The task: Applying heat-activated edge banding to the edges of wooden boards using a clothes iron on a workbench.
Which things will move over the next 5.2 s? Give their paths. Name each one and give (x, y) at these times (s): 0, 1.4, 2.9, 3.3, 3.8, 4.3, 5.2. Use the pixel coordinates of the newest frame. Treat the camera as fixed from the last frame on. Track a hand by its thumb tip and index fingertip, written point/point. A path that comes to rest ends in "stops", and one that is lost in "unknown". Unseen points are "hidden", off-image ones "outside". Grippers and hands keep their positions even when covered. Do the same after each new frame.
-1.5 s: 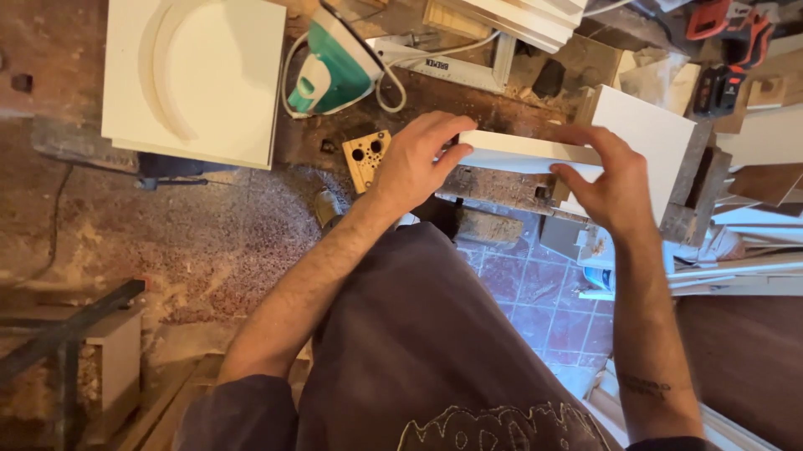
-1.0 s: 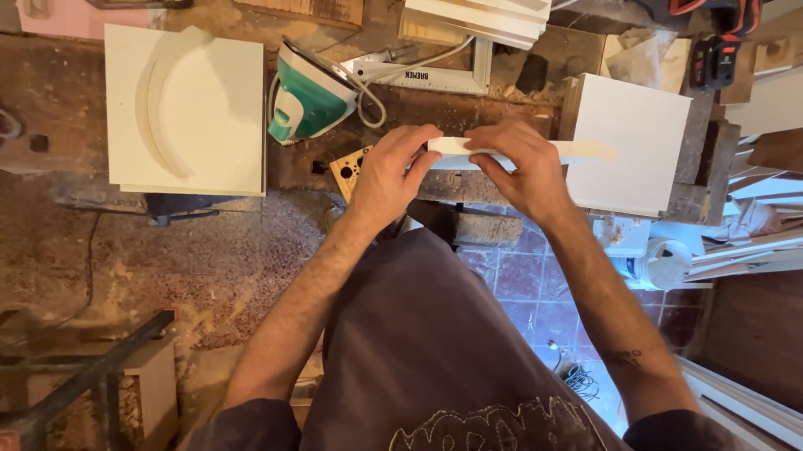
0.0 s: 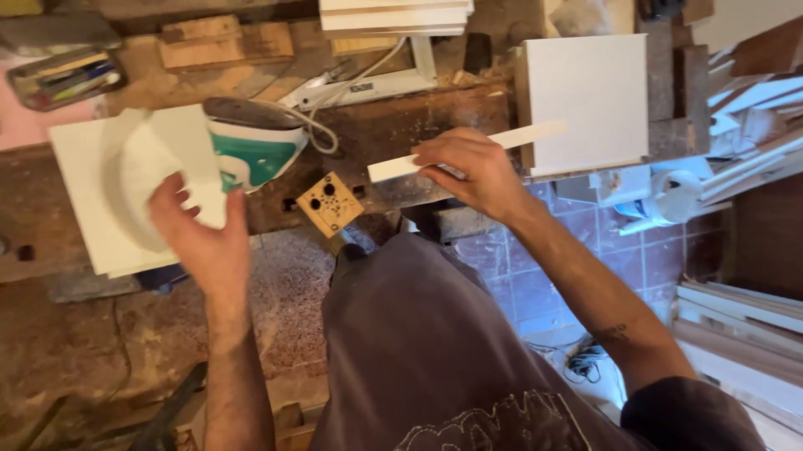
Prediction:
green and white clothes iron: (251, 147) (351, 198) (470, 152) (501, 147) (552, 138) (549, 137) (543, 140)
white square board with edge banding: (462, 152) (445, 167) (556, 136) (551, 138) hidden hidden hidden
left hand: (236, 187)/(179, 174) (375, 199)/(351, 174) (489, 173)/(505, 119) (526, 167)/(533, 120) (580, 163)/(599, 106) (584, 161)/(593, 106) (578, 162)/(583, 108)
right hand: (416, 175)/(415, 162) (442, 170)/(438, 172) (576, 144)/(577, 130) (562, 144)/(556, 127) (562, 140)/(563, 120) (560, 140)/(561, 120) (551, 146)/(554, 127)

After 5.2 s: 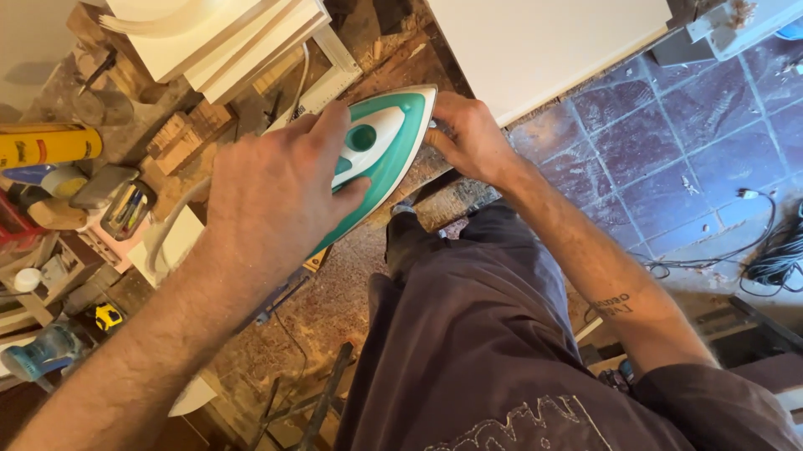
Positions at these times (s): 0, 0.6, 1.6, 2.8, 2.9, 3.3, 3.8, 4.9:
green and white clothes iron: (349, 163) (357, 161) (360, 154) (262, 233) (251, 240) (229, 259) (232, 256) (299, 196)
white square board with edge banding: hidden hidden hidden (359, 162) (353, 166) (330, 183) (333, 184) (399, 127)
left hand: (377, 185)/(338, 125) (378, 190)/(328, 126) (374, 190)/(332, 109) (278, 252)/(230, 227) (267, 264)/(218, 239) (237, 281)/(190, 259) (240, 278)/(193, 251) (292, 196)/(274, 194)
right hand: (412, 133)/(403, 108) (516, 118)/(506, 114) (589, 147)/(602, 147) (401, 125)/(393, 127) (401, 128)/(390, 131) (384, 130)/(386, 132) (393, 126)/(385, 129) (395, 131)/(398, 133)

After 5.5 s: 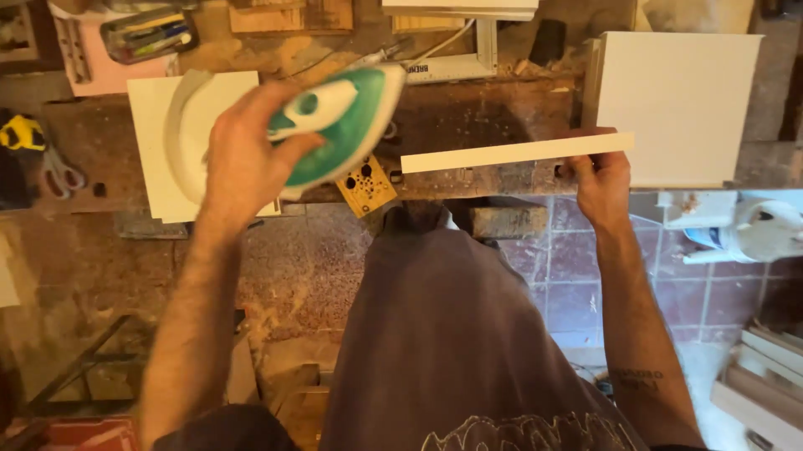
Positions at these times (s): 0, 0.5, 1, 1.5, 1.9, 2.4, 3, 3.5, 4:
green and white clothes iron: (326, 125) (293, 100) (291, 120) (304, 132) stops
wooden block with drilled holes: (366, 187) (366, 187) (366, 187) (368, 180) (384, 219) (394, 181) (589, 163) (423, 182) (400, 182)
white square board with edge banding: (514, 153) (508, 153) (507, 150) (514, 151) (511, 148) (519, 153) (480, 158) (506, 149) (505, 154)
left hand: (319, 139)/(304, 95) (272, 118)/(247, 98) (277, 152)/(253, 124) (375, 212)/(349, 176) (408, 237)/(369, 167) (434, 212)/(429, 104) (633, 181)/(705, 81) (467, 211)/(475, 107) (440, 211)/(444, 117)
right hand: (574, 145)/(572, 141) (553, 142)/(556, 135) (552, 140)/(556, 133) (557, 141)/(563, 134) (569, 140)/(568, 128) (581, 144)/(580, 130) (610, 154)/(609, 145) (580, 145)/(578, 146) (574, 149)/(584, 130)

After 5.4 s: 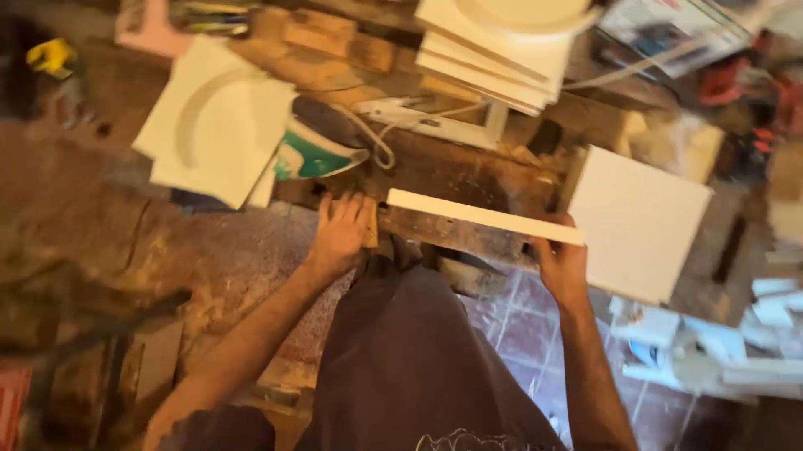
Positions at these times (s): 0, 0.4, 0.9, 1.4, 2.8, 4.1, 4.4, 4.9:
wooden block with drilled holes: (366, 225) (349, 204) stops
white square board with edge banding: (484, 217) (465, 231) (476, 257) (620, 232) stops
white edge banding strip: hidden hidden hidden hidden hidden (91, 52) (105, 58) (130, 74)
white edge banding strip: (192, 110) (192, 110) (192, 110) (192, 110) (192, 110) (106, 63) (112, 72) (111, 90)
left hand: (368, 237)/(370, 198) (376, 221)/(379, 200) (437, 226)/(412, 214) (581, 224)/(566, 205) (217, 213)/(216, 208) (74, 80)/(81, 85) (97, 99)/(88, 90) (127, 107)/(118, 100)
right hand: (532, 233)/(544, 220) (524, 254)/(534, 224) (586, 289)/(590, 255) (709, 278)/(725, 254) (414, 251)/(403, 243) (200, 212)/(205, 208) (207, 216)/(213, 212) (204, 185)/(233, 173)

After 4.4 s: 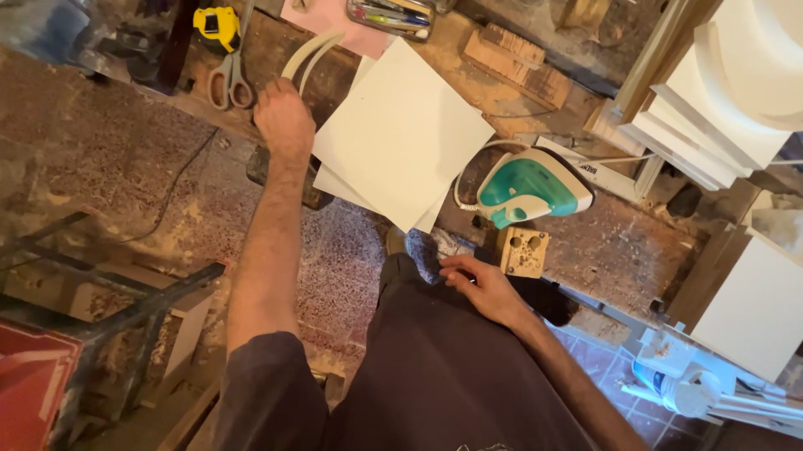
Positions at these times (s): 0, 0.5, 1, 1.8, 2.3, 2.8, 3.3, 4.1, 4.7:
white square board: (404, 134) (404, 134) (398, 145) (608, 283) (705, 308) (684, 287) (708, 297) (690, 289) (695, 293)
white edge banding strip: (314, 59) (344, 86) (345, 111) (584, 417) outside (792, 324) (757, 305) (734, 296) (733, 296)
white edge banding strip: (292, 65) (282, 85) stops
left hand: (289, 102)/(287, 92) (330, 120)/(322, 111) (335, 145)/(329, 134) outside outside (773, 335)/(799, 321) (739, 312)/(773, 296) (727, 308)/(747, 289) (726, 307)/(748, 288)
right hand: (450, 274)/(441, 264) (421, 228)/(432, 212) (423, 231)/(433, 225) (512, 335)/(512, 306) (599, 301)/(599, 285) (636, 296)/(618, 283) outside (789, 331)/outside outside

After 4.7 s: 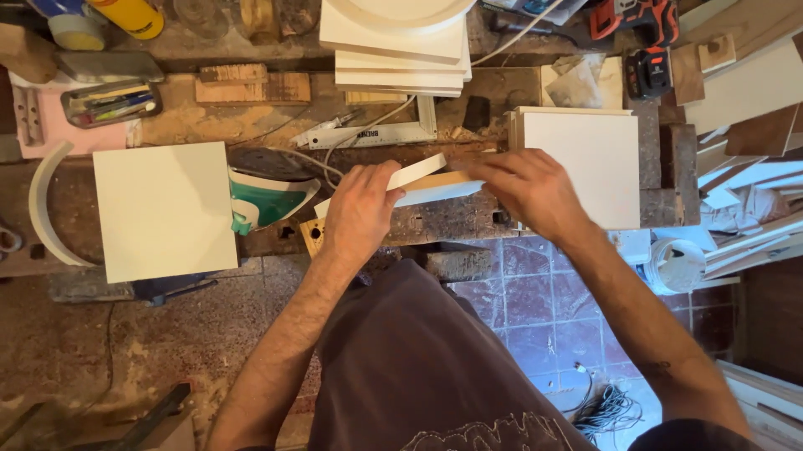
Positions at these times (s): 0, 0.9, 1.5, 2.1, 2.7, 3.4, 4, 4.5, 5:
white square board: (429, 189) (432, 189) (451, 187) (452, 189) (447, 193) (412, 201) (406, 204) (407, 204) (414, 201)
white edge banding strip: (395, 179) (396, 178) (433, 178) (439, 181) (439, 182) (411, 187) (404, 188) (407, 190) (420, 187)
left hand: (402, 192)/(397, 166) (403, 192)/(397, 170) (442, 187)/(444, 165) (436, 192)/(438, 172) (437, 191)/(438, 174) (366, 201)/(367, 184) (367, 201)/(366, 183) (363, 204)/(359, 187) (326, 216)/(321, 197)
right hand: (484, 180)/(476, 167) (500, 139)/(503, 157) (518, 144)/(498, 144) (516, 151)/(518, 162) (462, 185)/(463, 173) (426, 196)/(433, 185) (409, 195)/(410, 194) stops

